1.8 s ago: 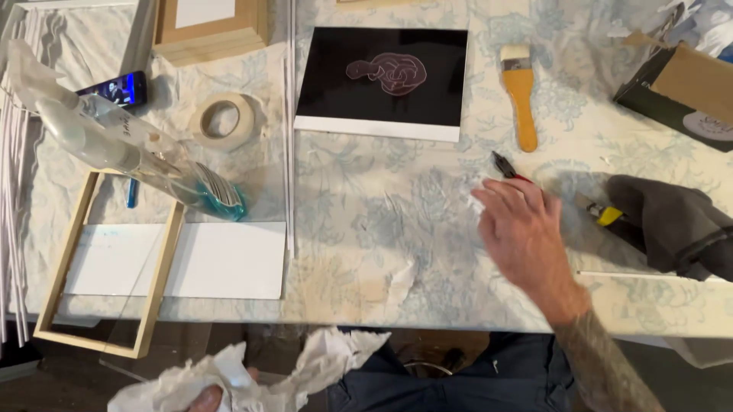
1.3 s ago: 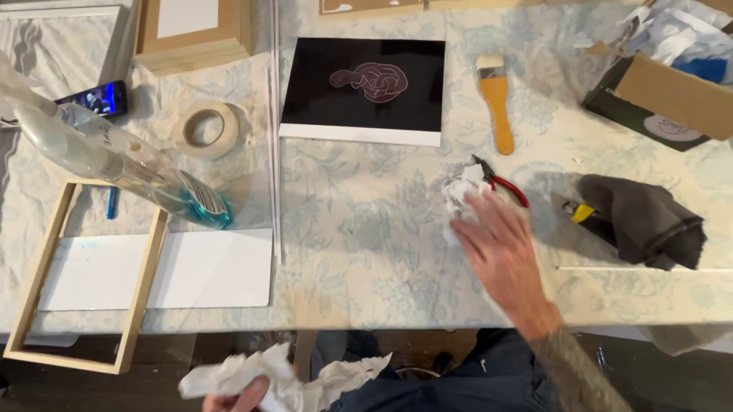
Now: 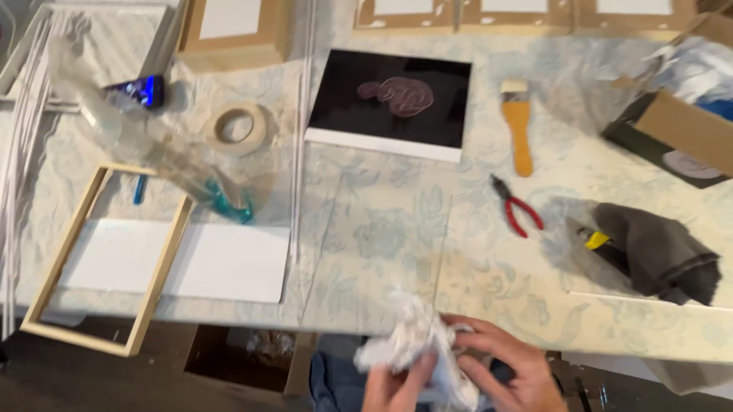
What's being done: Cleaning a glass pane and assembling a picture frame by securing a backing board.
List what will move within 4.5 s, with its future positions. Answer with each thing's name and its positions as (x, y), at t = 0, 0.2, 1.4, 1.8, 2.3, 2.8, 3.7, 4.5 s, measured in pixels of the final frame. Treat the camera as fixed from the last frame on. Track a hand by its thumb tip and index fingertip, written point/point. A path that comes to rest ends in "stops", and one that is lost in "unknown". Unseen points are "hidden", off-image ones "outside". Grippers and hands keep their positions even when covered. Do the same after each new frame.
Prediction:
crumpled white paper towel: (395, 343) (472, 270) (605, 149) stops
crumpled white paper towel: (447, 372) (507, 317) (613, 158) stops
black print with pink figure: (392, 97) (392, 97) (386, 85) (367, 76) (373, 81) (381, 77) (373, 109) (384, 122)
white backing board with brown taped border: (383, 145) (383, 145) (378, 140) (359, 140) (286, 130) (287, 42) (286, 77) outside
flat brush with yellow wooden handle: (517, 124) (517, 124) (517, 124) (517, 113) (548, 100) (372, 142) (536, 158) (511, 130)
left hand: (435, 340)/(426, 323) (484, 273)/(499, 258) (302, 91)/(303, 82) (280, 90)/(280, 75) (270, 105)/(267, 83) (278, 106)/(268, 83) (284, 109)/(277, 94) outside/(93, 11)
right hand: (493, 332)/(489, 316) (512, 301)/(523, 276) (456, 131)/(474, 117) (506, 143)/(527, 120) (564, 129)/(562, 120) (420, 169)/(421, 157) (560, 178)/(555, 177) (515, 159)/(521, 135)

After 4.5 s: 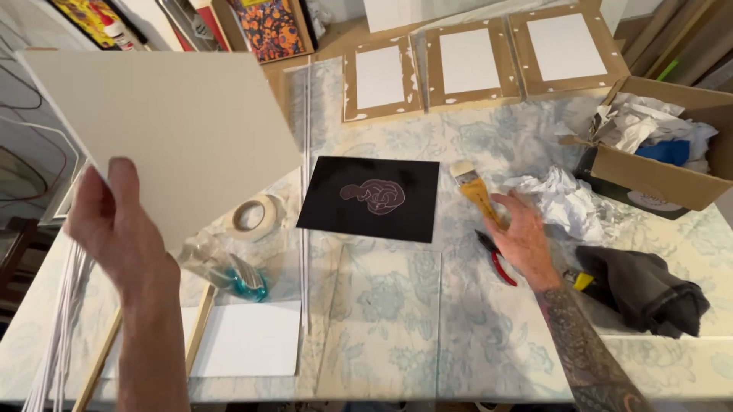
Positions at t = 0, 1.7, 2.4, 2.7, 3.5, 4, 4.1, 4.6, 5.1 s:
white backing board with brown taped border: (166, 132) outside outside outside outside outside outside outside outside
flat brush with yellow wooden handle: (478, 195) (456, 264) (456, 264) hidden hidden hidden hidden hidden hidden
left hand: (127, 166)/(143, 176) outside outside outside outside outside outside outside outside
right hand: (485, 219)/(488, 197) outside outside outside outside outside outside outside outside

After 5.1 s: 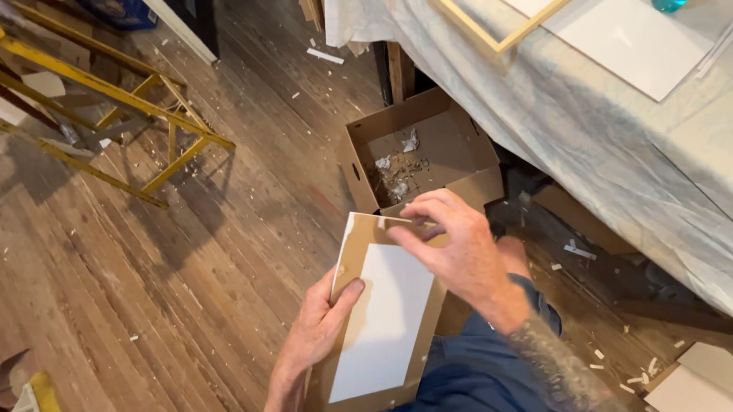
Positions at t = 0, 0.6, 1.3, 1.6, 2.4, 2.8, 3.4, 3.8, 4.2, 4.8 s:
white backing board with brown taped border: (380, 318) (364, 287) (353, 255) (355, 220) (344, 204) (334, 219) (345, 230) (346, 229) (345, 259) (336, 266)
strip of brown tape: hidden (406, 184) (384, 141) (356, 130) (384, 128) (416, 139) hidden hidden hidden hidden
left hand: (359, 283)/(370, 274) (328, 281)/(337, 280) (325, 257)/(334, 259) (344, 238)/(346, 231) (323, 215)/(324, 231) (298, 225)/(294, 247) (307, 229)/(308, 230) (310, 243)/(308, 239) (304, 261)/(307, 267) (283, 269)/(283, 262)
right hand: (402, 228)/(402, 217) (428, 187)/(431, 183) (373, 163)/(369, 157) (364, 140)/(365, 138) (384, 131)/(388, 132) (419, 141)/(419, 136) (401, 134)/(397, 129) (375, 170)/(374, 159) (392, 210)/(395, 207) (398, 200)/(393, 190)

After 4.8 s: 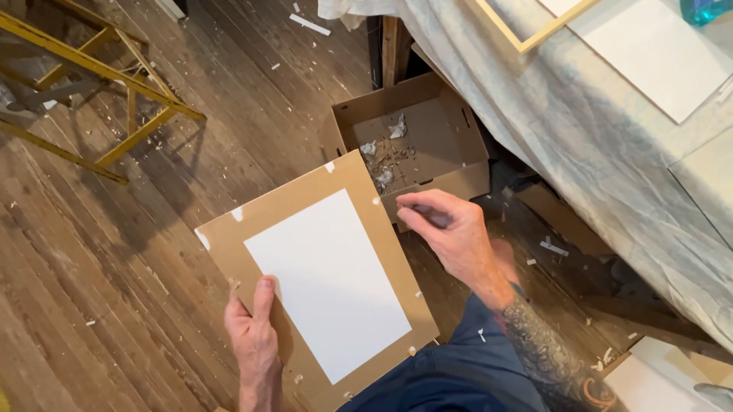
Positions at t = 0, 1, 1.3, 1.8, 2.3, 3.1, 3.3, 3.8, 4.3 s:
white backing board with brown taped border: (326, 280) (351, 299) (344, 280) (343, 259) (346, 269) (273, 275) (252, 289) (202, 329) (297, 272)
left hand: (267, 284)/(267, 274) (309, 261)/(305, 245) (298, 245)/(305, 241) (306, 228)/(311, 228) (313, 232)/(319, 232) (370, 306)/(359, 284) (365, 321)/(360, 303) (381, 345)/(373, 336) (373, 305)/(372, 278)
right hand: (404, 217)/(398, 205) (421, 169)/(420, 170) (427, 140)/(428, 145) (417, 119)/(423, 125) (422, 153)/(413, 154) (421, 280)/(421, 239) (416, 322)/(420, 289) (430, 334)/(427, 318) (431, 318)/(425, 302)

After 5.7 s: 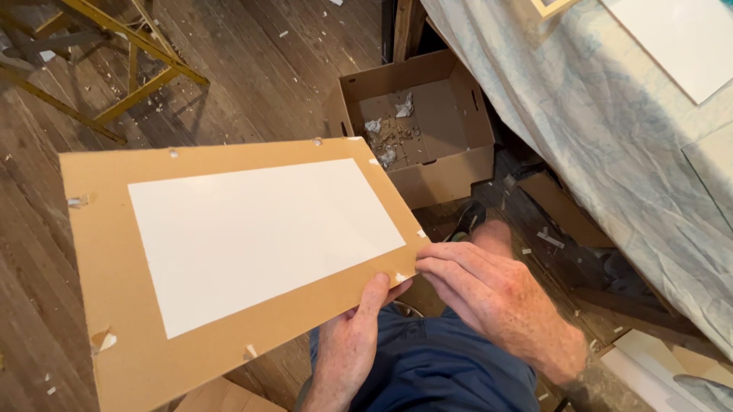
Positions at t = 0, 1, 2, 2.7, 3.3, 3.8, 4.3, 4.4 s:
white backing board with brown taped border: (258, 238) (280, 228) (258, 236) (243, 249) (250, 237) (245, 233) (279, 218) (282, 214)
strip of brown tape: hidden hidden hidden hidden (424, 241) (420, 251) (441, 223) (440, 227)
left hand: (383, 276)/(392, 255) (380, 268)/(388, 244) (381, 271)/(390, 249) (377, 276)/(386, 256) (377, 276)/(389, 263) (380, 269)/(371, 256) (387, 274)/(377, 267) (384, 276)/(372, 268)
right hand: (429, 281)/(419, 265) (422, 275)/(420, 261) (416, 269)/(417, 260) (439, 250)/(429, 244) (438, 241)/(434, 240) (426, 254)/(428, 247) (458, 221)/(456, 215) (464, 226)/(465, 217)

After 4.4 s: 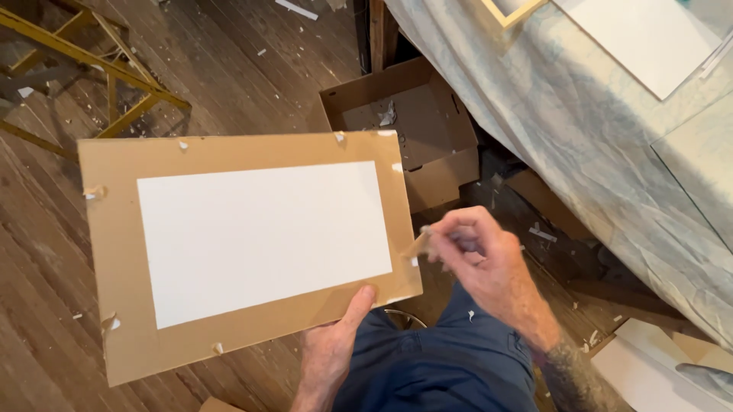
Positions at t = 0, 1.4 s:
white backing board with brown taped border: (261, 240) (233, 279)
strip of brown tape: (418, 243) (423, 181)
left hand: (368, 294)/(357, 285) (366, 313)/(346, 305)
right hand: (441, 239)/(441, 231) (418, 207)/(418, 191)

